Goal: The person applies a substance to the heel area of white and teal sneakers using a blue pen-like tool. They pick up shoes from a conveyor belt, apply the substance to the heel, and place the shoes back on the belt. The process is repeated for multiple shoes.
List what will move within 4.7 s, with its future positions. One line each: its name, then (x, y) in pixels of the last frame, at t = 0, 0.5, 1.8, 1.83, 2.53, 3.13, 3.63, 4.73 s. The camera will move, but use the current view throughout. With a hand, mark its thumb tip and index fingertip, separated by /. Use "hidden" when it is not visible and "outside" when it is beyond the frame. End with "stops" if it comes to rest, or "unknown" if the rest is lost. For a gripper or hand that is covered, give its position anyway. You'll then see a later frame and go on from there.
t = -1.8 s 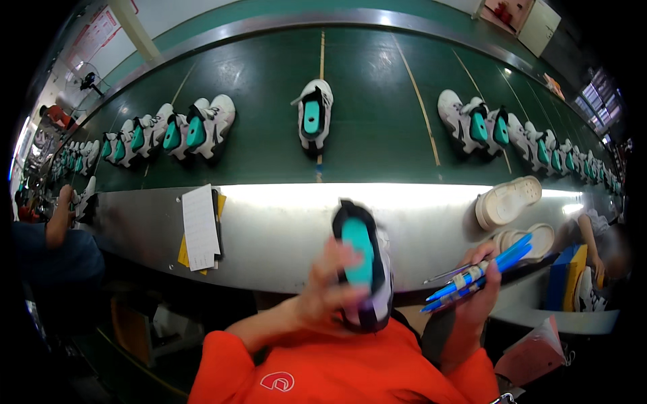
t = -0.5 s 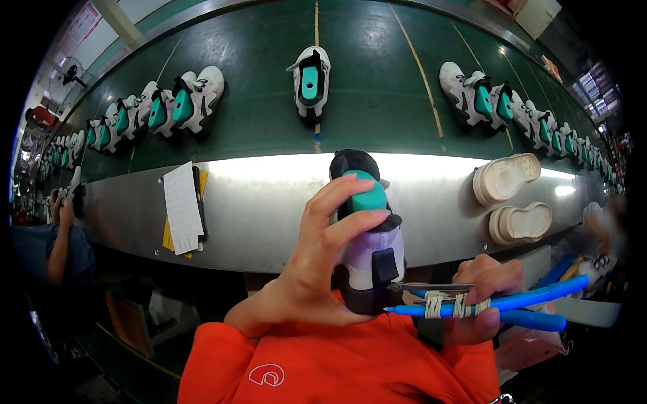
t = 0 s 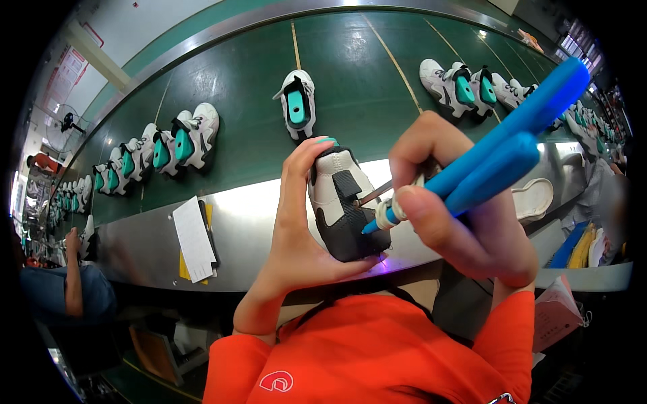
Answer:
blue pen tool bundle: (475, 170) (502, 214) (450, 245) (450, 246) (421, 244) (439, 302) (387, 307) (405, 258)
white and teal sneaker: (346, 202) (346, 241) (385, 102) stops
white and teal sneaker: (297, 104) (297, 104) (269, 171) (270, 175) (294, 217) (195, 276) (163, 267) (259, 250)
left hand: (376, 251)/(326, 147) (369, 289)/(342, 234) (261, 196)/(252, 168) (258, 208)/(249, 179) (293, 162)/(289, 166) (335, 264)/(306, 236) (324, 265)/(300, 235) (293, 253)/(262, 190)
right hand: (403, 219)/(408, 198) (516, 201)/(500, 198) (459, 232)/(448, 236) (456, 231)/(445, 236) (427, 229)/(423, 227) (447, 295)/(475, 287) (386, 319)/(431, 308) (417, 234)/(412, 232)

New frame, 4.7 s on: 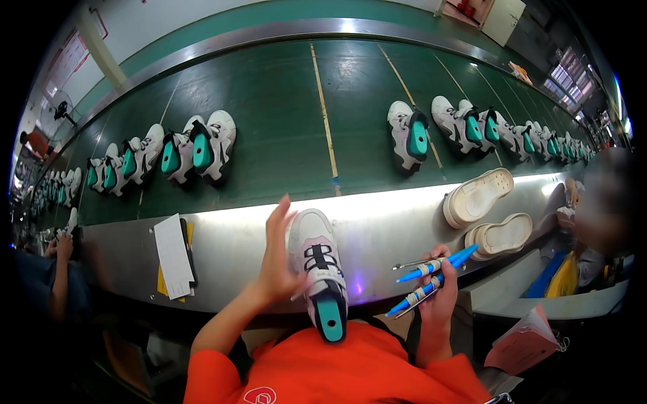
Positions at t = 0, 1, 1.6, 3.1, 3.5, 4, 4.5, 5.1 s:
blue pen tool bundle: (433, 278) (428, 341) (415, 350) (450, 272) (452, 288) (408, 285) (376, 291) (362, 287)
white and teal sneaker: (320, 273) (326, 279) (322, 277) (302, 292) (350, 222) (378, 136) stops
white and teal sneaker: (214, 145) (214, 145) (214, 145) (214, 145) (214, 145) (214, 145) (214, 154) (257, 248)
left hand: (327, 275)/(296, 210) (340, 335)/(320, 270) (331, 335)/(309, 263) (304, 340)/(305, 339) (334, 292)/(357, 287) (231, 195)/(197, 183) (217, 176)/(204, 162) (228, 274)/(206, 227)
right hand: (445, 256)/(438, 254) (440, 354)/(412, 341) (421, 367)/(398, 343) (468, 260)/(455, 257) (473, 277)/(460, 277) (422, 271)/(412, 274) (397, 275)/(381, 273) (338, 286)/(368, 274)

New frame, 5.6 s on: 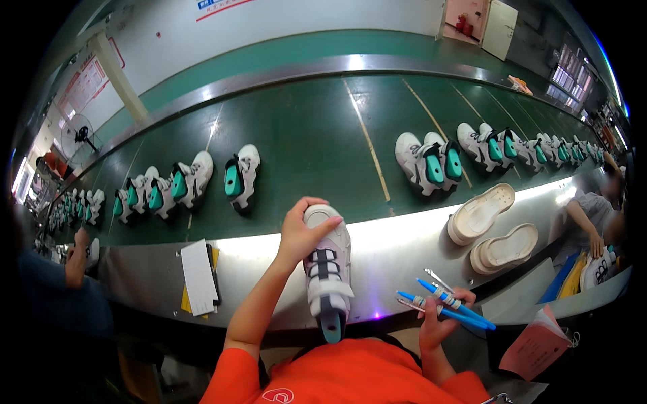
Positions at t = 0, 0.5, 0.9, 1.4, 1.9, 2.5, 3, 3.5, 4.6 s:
blue pen tool bundle: (445, 304) (426, 310) (401, 314) (403, 300) (420, 283) (397, 293) (405, 331) (380, 350) (337, 338)
white and teal sneaker: (328, 271) (336, 295) (332, 297) (334, 300) (304, 261) (319, 306) (298, 288) (299, 288) (278, 286)
left hand: (338, 221)/(325, 208) (354, 282)/(344, 253) (348, 283)/(340, 255) (348, 290)/(342, 261) (298, 216)/(284, 210) (321, 353)/(332, 373) (319, 337)/(293, 274) (319, 336)/(297, 277) (300, 334)/(276, 269)
right hand: (429, 298)/(454, 295) (417, 307)/(461, 300) (386, 322)/(431, 310) (376, 298)/(442, 281) (408, 279)/(433, 264) (411, 271)/(397, 274) (414, 336)/(399, 319) (375, 362)/(368, 346) (318, 345)/(328, 327)

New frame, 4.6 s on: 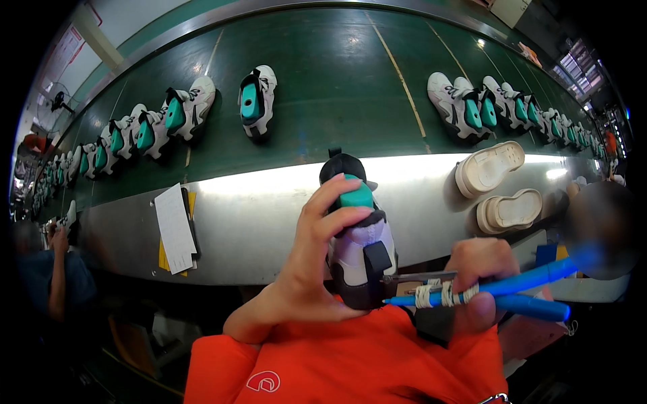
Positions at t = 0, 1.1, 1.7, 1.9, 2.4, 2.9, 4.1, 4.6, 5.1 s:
blue pen tool bundle: (483, 293) (465, 249) (447, 256) (440, 254) (408, 248) (416, 260) (383, 315) (418, 312) (409, 258)
white and teal sneaker: (359, 232) (347, 257) (385, 103) stops
white and teal sneaker: (257, 101) (257, 101) (257, 101) (259, 92) (303, 200) (304, 211) (280, 267) (279, 266) (283, 240)
left hand: (378, 291)/(370, 210) (346, 309)/(357, 324) (278, 120)/(233, 113) (270, 113)/(245, 91) (297, 257)/(260, 200) (329, 168)/(315, 164) (321, 255)/(305, 218) (325, 257)/(307, 221) (293, 190)/(272, 166)
right hand: (471, 306)/(456, 281) (480, 240)/(466, 239) (455, 245)/(443, 246) (450, 241)/(437, 244) (421, 232)/(406, 239) (422, 247)/(417, 251) (355, 326)/(411, 320) (411, 315)/(469, 302) (406, 251)/(422, 233)

